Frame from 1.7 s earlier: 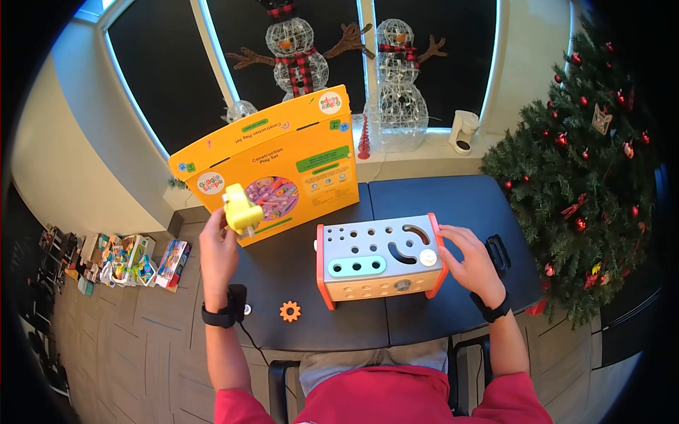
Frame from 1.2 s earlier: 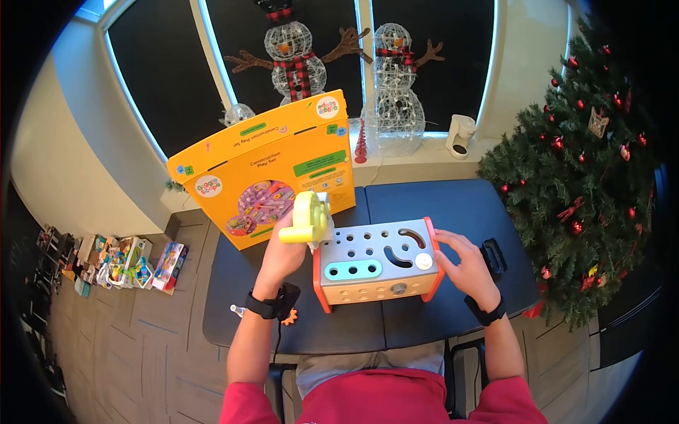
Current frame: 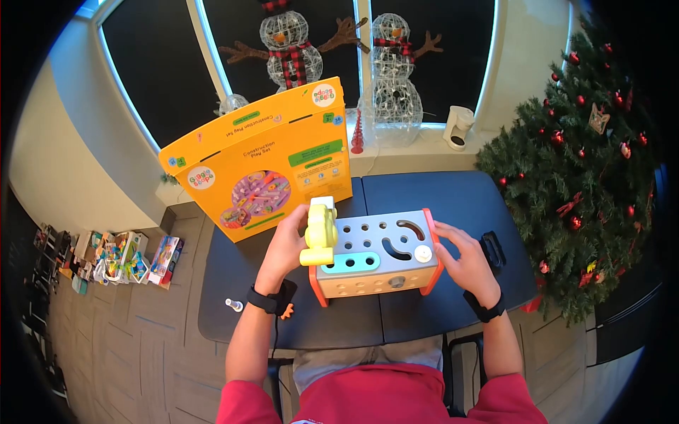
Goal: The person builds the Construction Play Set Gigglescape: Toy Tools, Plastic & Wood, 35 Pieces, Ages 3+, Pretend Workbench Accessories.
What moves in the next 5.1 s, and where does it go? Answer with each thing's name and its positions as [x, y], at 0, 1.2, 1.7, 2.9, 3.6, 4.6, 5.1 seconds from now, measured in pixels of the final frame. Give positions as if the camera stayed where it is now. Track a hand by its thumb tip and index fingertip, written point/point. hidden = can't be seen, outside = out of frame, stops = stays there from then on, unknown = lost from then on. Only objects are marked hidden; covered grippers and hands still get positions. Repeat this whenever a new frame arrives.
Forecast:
yellow toy circular saw: [320, 230] [323, 211] stops
wooden toy workbench with red ends: [376, 254] [375, 242] stops
orange toy gear: [287, 311] [287, 311] [287, 311] [256, 303] [236, 308] [341, 310] [345, 304]
white toy bolt: [234, 304] [234, 304] [234, 304] hidden hidden [359, 312] [361, 314]
left hand: [327, 234]/[323, 209] [326, 220]/[323, 196] [294, 299]/[286, 274] [258, 302]/[248, 292] [239, 304]/[232, 300] [339, 304]/[343, 297] [340, 286]/[347, 283]
right hand: [436, 244]/[435, 228] [434, 254]/[435, 220] [457, 246]/[460, 228] [410, 292]/[408, 287] [408, 294]/[406, 290] [368, 320]/[360, 301] [375, 325]/[368, 309]

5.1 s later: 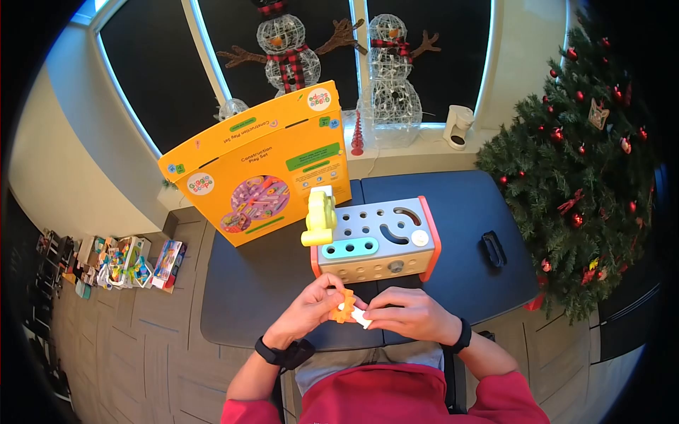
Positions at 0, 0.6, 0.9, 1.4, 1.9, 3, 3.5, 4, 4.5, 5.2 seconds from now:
yellow toy circular saw: [319, 215] [319, 215] [319, 215] [319, 215] [319, 215] [319, 215] [319, 215] [319, 215] [319, 215] [344, 228]
orange toy gear: [343, 306] [363, 307] [376, 295] [364, 290] [362, 286] [360, 272] [360, 272] [360, 272] [360, 272] [381, 275]
white toy bolt: [359, 316] [358, 303] [377, 285] [363, 282] [361, 280] [361, 280] [362, 280] [361, 280] [361, 280] [388, 281]
left hand: [338, 289]/[345, 286] [339, 279]/[369, 294] [362, 302]/[369, 289] [358, 299]/[353, 285] [356, 295]/[348, 282] [352, 285]/[315, 242] [352, 285]/[315, 243] [340, 282]/[315, 241] [312, 272]/[315, 242] [338, 285]/[334, 259]
right hand: [373, 327]/[365, 312] [373, 320]/[375, 306] [377, 303]/[379, 286] [371, 296]/[370, 282] [366, 293]/[367, 277] [367, 283]/[382, 241] [367, 282]/[380, 243] [383, 274]/[391, 240] [479, 215]/[481, 206] [436, 212]/[436, 190]

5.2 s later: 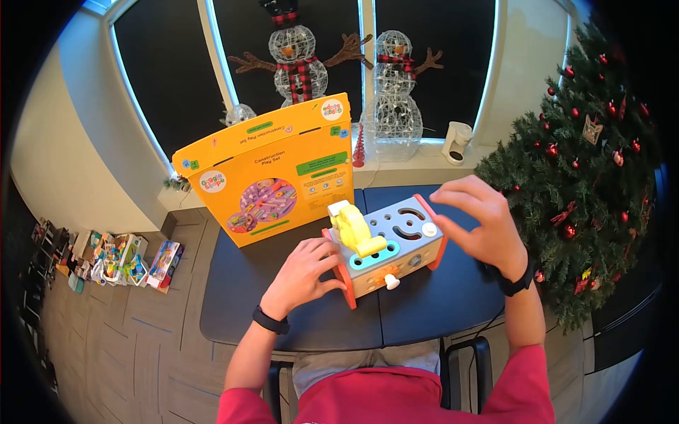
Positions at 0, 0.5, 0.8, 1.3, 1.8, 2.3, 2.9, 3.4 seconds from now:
yellow toy circular saw: [353, 228] [365, 229] [366, 229] [364, 235] [366, 216] [368, 220] [367, 214] [365, 226]
orange toy gear: [385, 276] [394, 264] [394, 264] [394, 261] [394, 258] [394, 258] [394, 258] hidden
white toy bolt: [392, 281] [403, 267] [403, 267] [403, 264] [403, 261] [403, 261] [403, 261] hidden
left hand: [344, 284]/[341, 259] [350, 258]/[331, 243] [341, 246]/[336, 209] [328, 236]/[338, 199] [331, 234]/[342, 193] stops
right hand: [440, 213]/[440, 193] [409, 254]/[403, 245] [410, 248]/[404, 241] [400, 272]/[398, 268] [399, 233]/[397, 221] [399, 245]/[400, 234] [400, 232]/[396, 218] [400, 254]/[398, 244]

